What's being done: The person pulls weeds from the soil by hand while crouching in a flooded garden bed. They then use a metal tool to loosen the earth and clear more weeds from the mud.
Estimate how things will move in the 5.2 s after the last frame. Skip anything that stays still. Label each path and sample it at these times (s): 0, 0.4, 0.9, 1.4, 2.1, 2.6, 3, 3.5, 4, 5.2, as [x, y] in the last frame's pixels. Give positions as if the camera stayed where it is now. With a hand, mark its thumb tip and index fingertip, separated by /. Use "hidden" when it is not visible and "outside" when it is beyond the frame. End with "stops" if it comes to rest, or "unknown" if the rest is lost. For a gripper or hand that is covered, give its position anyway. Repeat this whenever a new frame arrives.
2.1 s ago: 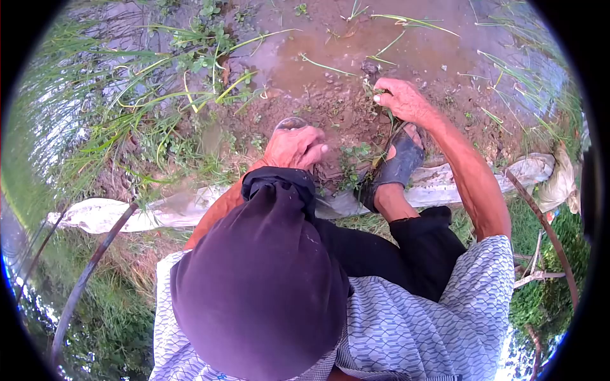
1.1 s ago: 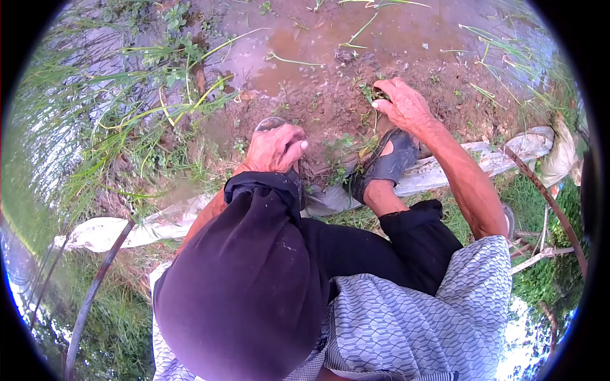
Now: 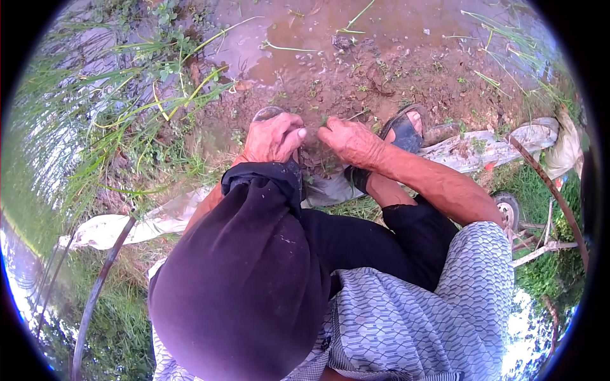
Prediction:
small bunch of weed sprigs: [325, 122] [345, 128] [324, 125] hidden hidden hidden hidden hidden hidden hidden
left hand: [303, 132]/[298, 122] [303, 132]/[298, 122] [301, 133]/[298, 123] [298, 138]/[296, 128] [288, 115]/[288, 119] [235, 129]/[247, 132] [237, 198]/[250, 184] [214, 260]/[224, 228] [158, 273]/[163, 254] [151, 256]/[169, 231]
right hand: [334, 147]/[330, 137] [344, 133]/[347, 124] [331, 138]/[338, 135] [482, 208]/[485, 200] [371, 137]/[377, 110] [425, 43]/[426, 41] outside unknown

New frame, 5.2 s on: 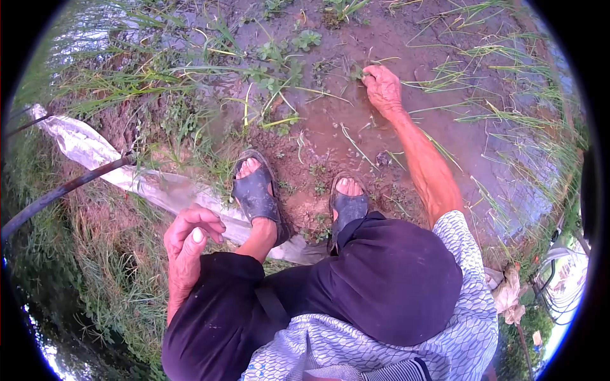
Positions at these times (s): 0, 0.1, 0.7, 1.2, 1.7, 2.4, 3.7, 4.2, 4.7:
handful of leafy weeds: [358, 73] [365, 81] [359, 81] [348, 75] [315, 70] [302, 74] [271, 67] [282, 49] [290, 40]
left hand: [201, 233]/[214, 219] [197, 230]/[214, 216] [187, 225]/[211, 214] [179, 221]/[206, 212] [177, 219]/[209, 209] [177, 217]/[209, 209] [175, 208]/[208, 204] [170, 208]/[204, 204] [168, 208]/[202, 206]
right hand: [364, 77]/[364, 70] [365, 85]/[367, 76] [359, 82]/[361, 75] [343, 83]/[342, 76] [324, 77]/[320, 67] [314, 80]/[310, 69] [287, 83]/[280, 79] [293, 53]/[297, 37] [286, 53]/[295, 49]

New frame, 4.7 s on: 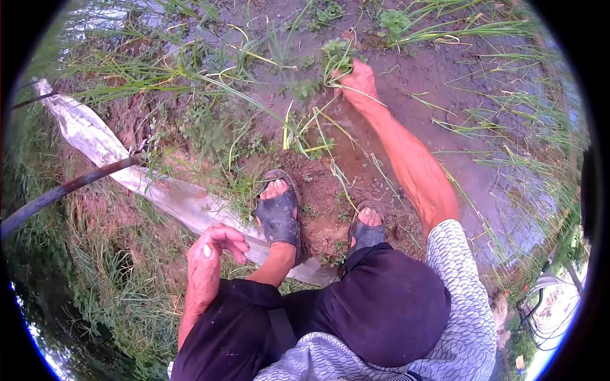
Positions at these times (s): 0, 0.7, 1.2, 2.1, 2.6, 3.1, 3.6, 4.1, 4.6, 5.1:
handful of leafy weeds: [336, 59] [380, 64] [338, 59] [349, 66] [365, 51] [394, 47] [352, 38] [354, 37] [365, 22] [356, 16]
left hand: [206, 245]/[237, 238] [209, 241]/[238, 235] [210, 240]/[239, 234] [208, 236]/[236, 231] [214, 233]/[241, 228] [212, 233]/[243, 229] [205, 229]/[239, 227] [194, 230]/[226, 228] stops
right hand: [329, 72]/[338, 69] [385, 64]/[385, 67] [349, 69]/[349, 57] [358, 75]/[356, 63] [382, 63]/[377, 53] [400, 51]/[397, 37] [369, 37]/[365, 31] [370, 40]/[365, 33] [374, 24]/[374, 19] [365, 17]/[361, 13]

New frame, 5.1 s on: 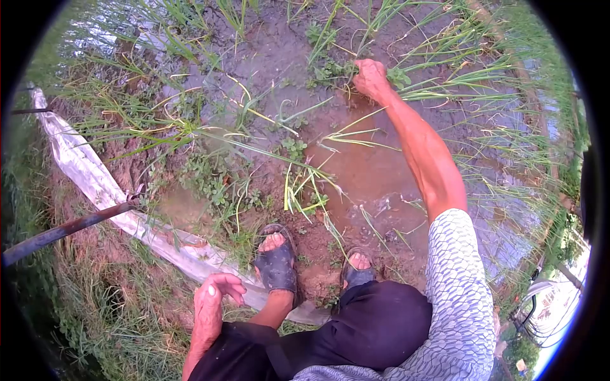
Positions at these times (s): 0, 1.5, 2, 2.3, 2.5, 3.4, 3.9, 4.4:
handful of leafy weeds: [349, 70] [387, 85] [377, 82] [381, 78] [378, 83] [449, 69] [401, 75] [377, 92]
left hand: [211, 285]/[235, 282] [276, 300]/[284, 289] [247, 297]/[262, 288] [245, 298]/[261, 290] [247, 299]/[262, 290] [247, 298]/[263, 289] [247, 295]/[263, 288] [248, 292]/[263, 286]
right hand: [357, 72]/[353, 67] [391, 93]/[387, 96] [382, 95]/[380, 94] [388, 83]/[387, 88] [385, 94]/[382, 93] [449, 70]/[445, 68] [403, 86]/[407, 83] [388, 110]/[390, 102]

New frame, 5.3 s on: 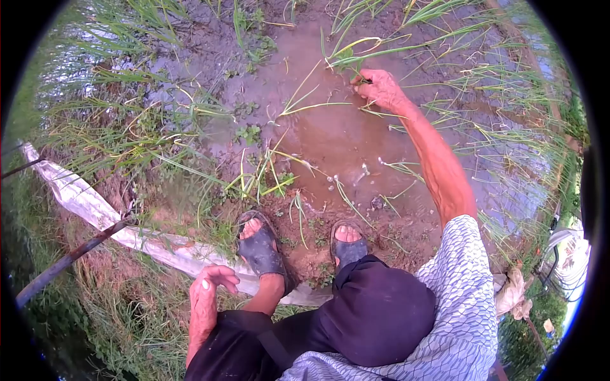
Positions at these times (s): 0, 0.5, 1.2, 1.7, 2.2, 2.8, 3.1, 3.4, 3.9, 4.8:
handful of leafy weeds: [358, 80] [328, 92] [327, 83] [380, 37] [343, 50] [439, 98] [320, 179] [296, 137] [277, 163] [259, 154]
right hand: [360, 94]/[354, 84] [334, 95]/[333, 89] [338, 94]/[340, 92] [389, 53]/[388, 47] [352, 58]/[350, 55] [433, 72]/[418, 69] [345, 194]/[349, 191] [304, 158]/[305, 158] [294, 179]/[285, 174] [271, 175]/[262, 163]

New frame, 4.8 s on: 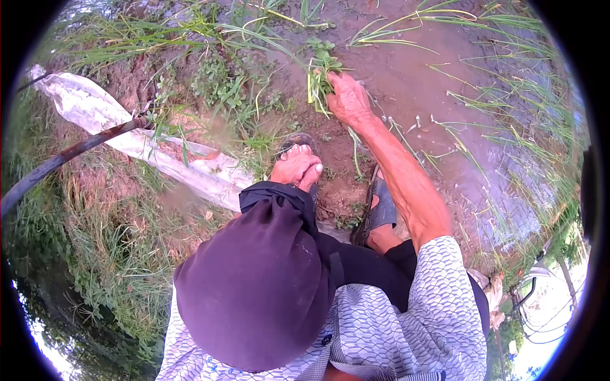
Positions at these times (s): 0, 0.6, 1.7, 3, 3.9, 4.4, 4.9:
handful of leafy weeds: [326, 70] [337, 76] [331, 61] [418, 71] [315, 52] [314, 42] [300, 31]
bent yellow-green onion stalks: [315, 88] [315, 88] [315, 88] [315, 88] [354, 146] [332, 131] [325, 109]
left hand: [318, 168]/[317, 165] [318, 166]/[317, 163] [316, 169]/[315, 164] [315, 163]/[315, 158] [355, 124]/[350, 88] [316, 135]/[320, 102] [321, 189]/[325, 156]
right hand: [333, 94]/[326, 80] [340, 104]/[337, 98] [327, 83]/[330, 71] [402, 75]/[397, 72] [322, 63]/[315, 46] [316, 49]/[317, 37] [304, 37]/[310, 35]

